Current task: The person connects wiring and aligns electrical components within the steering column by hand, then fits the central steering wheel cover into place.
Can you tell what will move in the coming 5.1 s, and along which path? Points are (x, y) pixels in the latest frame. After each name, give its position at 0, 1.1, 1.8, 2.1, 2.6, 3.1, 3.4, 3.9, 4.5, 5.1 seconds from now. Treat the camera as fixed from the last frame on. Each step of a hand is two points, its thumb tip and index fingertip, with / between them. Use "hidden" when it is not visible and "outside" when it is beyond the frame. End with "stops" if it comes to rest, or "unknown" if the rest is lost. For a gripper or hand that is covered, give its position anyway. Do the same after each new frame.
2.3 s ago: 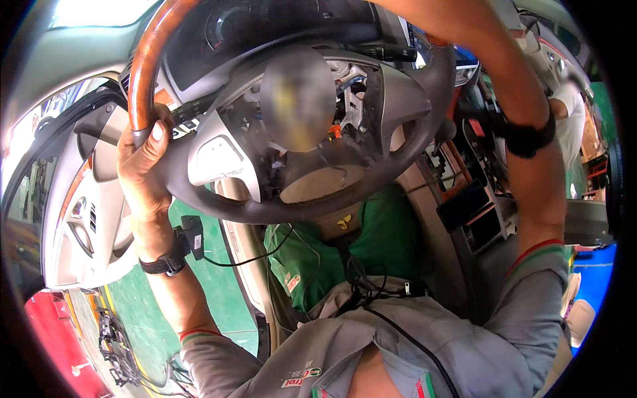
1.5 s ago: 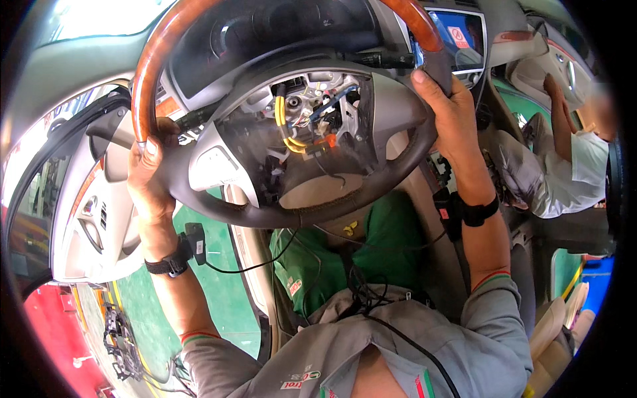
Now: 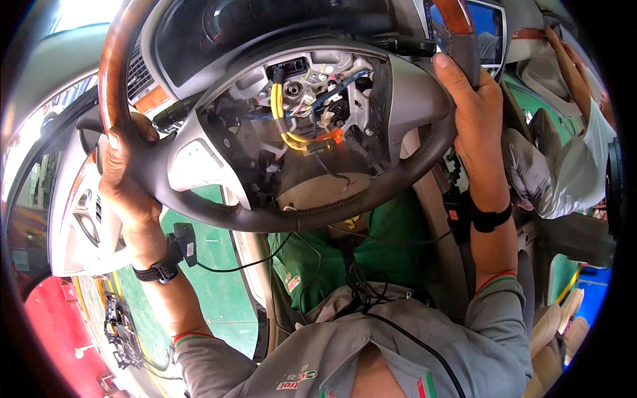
left hand: (108, 134)/(141, 124) (109, 133)/(140, 128) (108, 131)/(140, 126) (108, 126)/(142, 125) (112, 127)/(143, 125) (123, 126)/(152, 128) (119, 101)/(148, 117) (129, 140)/(158, 132) (130, 106)/(153, 122) (146, 152)/(167, 148)
right hand: (441, 55)/(430, 66) (440, 56)/(434, 66) (442, 54)/(437, 64) (438, 51)/(435, 61) (438, 54)/(437, 63) (440, 49)/(435, 60) (444, 71)/(444, 77) (435, 46)/(432, 57) (441, 74)/(437, 82) (431, 57)/(433, 67)

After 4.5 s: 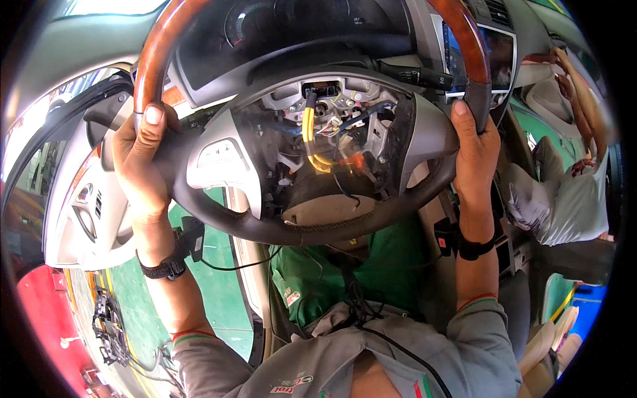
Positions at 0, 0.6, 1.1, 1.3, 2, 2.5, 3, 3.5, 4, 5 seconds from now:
left hand: (151, 104)/(172, 124) (161, 154)/(182, 152) (168, 135)/(181, 140) (182, 161)/(188, 157) (169, 155)/(182, 159) (166, 144)/(178, 150) (162, 161)/(173, 160) (180, 151)/(191, 153) (159, 154)/(173, 147) (161, 148)/(176, 143)
right hand: (457, 102)/(451, 108) (450, 86)/(449, 94) (445, 110)/(443, 111) (444, 99)/(445, 102) (450, 87)/(450, 98) (453, 99)/(452, 108) (460, 98)/(460, 108) (445, 90)/(441, 99) (418, 91)/(424, 90) (424, 95)/(430, 97)

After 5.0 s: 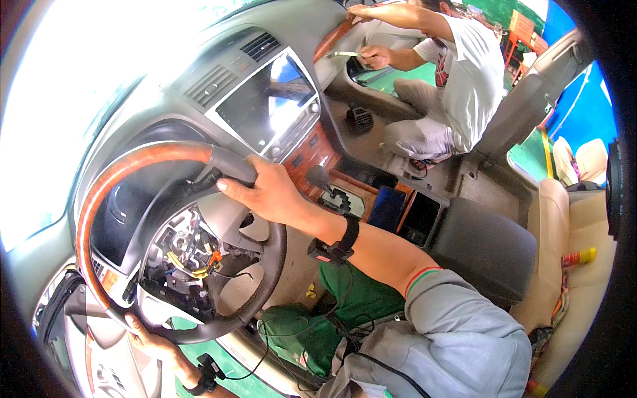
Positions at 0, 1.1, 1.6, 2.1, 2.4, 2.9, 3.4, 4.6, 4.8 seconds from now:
yellow cable with orange connector: (186, 270) (186, 270) (189, 267) (171, 277) (162, 277) (142, 264) (140, 251) stops
thin black wire: (232, 276) (232, 276) hidden hidden hidden (215, 273) hidden (205, 268) (224, 284)
left hand: (123, 315)/(132, 307) (130, 308)/(142, 306) (215, 339)/(205, 335) (190, 284)/(206, 285) (176, 286)/(194, 294) (147, 272)/(165, 288) (135, 266)/(133, 272) (142, 275)/(138, 278) (141, 271)/(136, 273)
right hand: (221, 186)/(240, 173) (234, 169)/(250, 161) (224, 271)/(214, 253) (216, 295)/(200, 273) (210, 260)/(187, 238) (215, 269)/(197, 239) (191, 251)/(200, 240) (188, 252)/(183, 243) (194, 255)/(193, 246)

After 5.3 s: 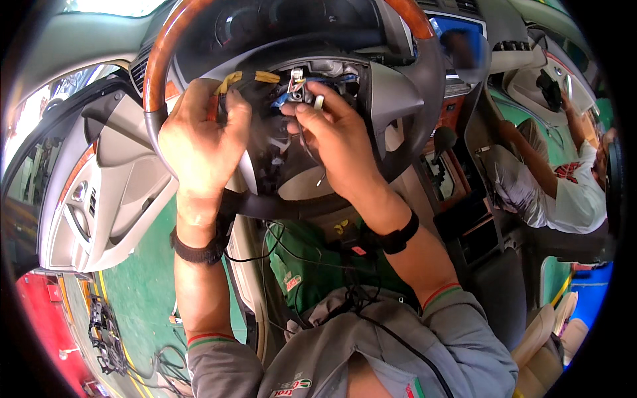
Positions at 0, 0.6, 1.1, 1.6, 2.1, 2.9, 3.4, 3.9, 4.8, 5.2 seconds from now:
yellow cable with orange connector: (246, 77) (246, 79) (263, 115) stops
thin black wire: (307, 147) (316, 117) (311, 117) (313, 115) (318, 119) (327, 132) (328, 139) (329, 161) (331, 172) (339, 167)
small white wire connector: (318, 102) (321, 117) (318, 117) (314, 113) (305, 111) (321, 100) (321, 100) (321, 100) (321, 100) (312, 140)
left hand: (233, 93)/(223, 93) (239, 91)/(220, 87) (320, 193)/(320, 185) (329, 149)/(327, 138) (323, 123)/(317, 112) (326, 160)/(303, 127) (312, 141)/(299, 106) (314, 151)/(307, 119) (307, 125)/(294, 119) (300, 158)/(293, 138)
right hand: (301, 109)/(303, 88) (314, 131)/(309, 94) (320, 138)/(309, 85) (330, 131)/(320, 94) (329, 113)/(321, 92) (330, 150)/(314, 136) (334, 151)/(330, 131) (340, 178)/(338, 160) (342, 195)/(341, 179) (357, 196)/(354, 169)

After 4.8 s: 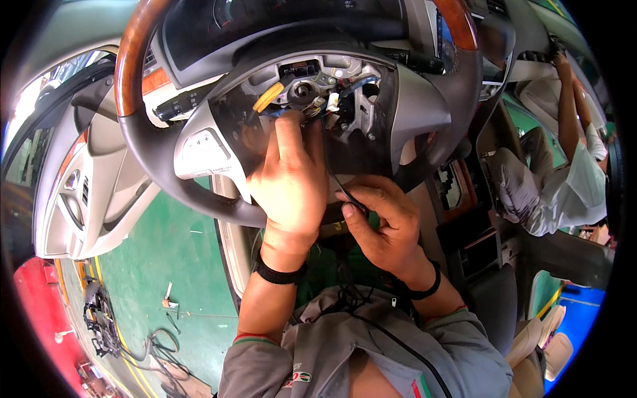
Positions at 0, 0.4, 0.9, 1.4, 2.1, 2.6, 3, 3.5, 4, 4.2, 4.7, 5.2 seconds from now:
thin black wire: (336, 181) (346, 177) (327, 149) (321, 142) (300, 117) (297, 119) (298, 114) (294, 113) (289, 113) stops
small white wire connector: (332, 101) (318, 155) (273, 174) (260, 176) (263, 181) (263, 185) (262, 184) (267, 185) (268, 185) stops
left hand: (312, 125)/(297, 118) (302, 162)/(296, 140) (271, 171)/(273, 152) (270, 180)/(273, 164) (267, 166)/(271, 155) (268, 170)/(270, 156) (271, 170)/(274, 157) (269, 170)/(270, 157) stops
right hand: (347, 207)/(347, 191) (363, 210)/(362, 181) (332, 167)/(346, 145) (325, 137)/(340, 119) (304, 104)/(315, 88) (307, 108)/(318, 96) (305, 105)/(322, 98) (305, 104)/(324, 101) (307, 103)/(324, 101) (304, 107)/(322, 104) (300, 100)/(315, 107) (300, 104)/(325, 99)

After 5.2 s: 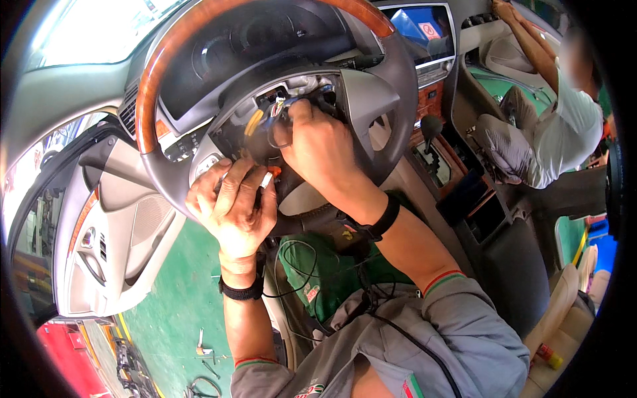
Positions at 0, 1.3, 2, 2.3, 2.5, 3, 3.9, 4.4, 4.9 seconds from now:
thin black wire: (271, 134) (279, 135) (277, 136) (272, 135) (274, 138) (261, 138) (260, 140) (260, 136) (257, 136)
small white wire connector: (267, 179) (268, 179) (267, 180) (265, 181) (264, 181) (254, 183) stops
left hand: (265, 182)/(264, 172) (267, 180)/(264, 172) (267, 181)/(265, 172) (263, 183)/(261, 174) (263, 182)/(261, 172) (256, 181)/(253, 173) (255, 182)/(249, 173) stops
right hand: (280, 126)/(299, 117) (285, 128)/(291, 113) (287, 130)/(292, 116) (280, 131)/(290, 121) (279, 131)/(290, 122) (272, 134)/(278, 117) (270, 136)/(277, 121) (268, 130)/(279, 116) (266, 135)/(274, 117)

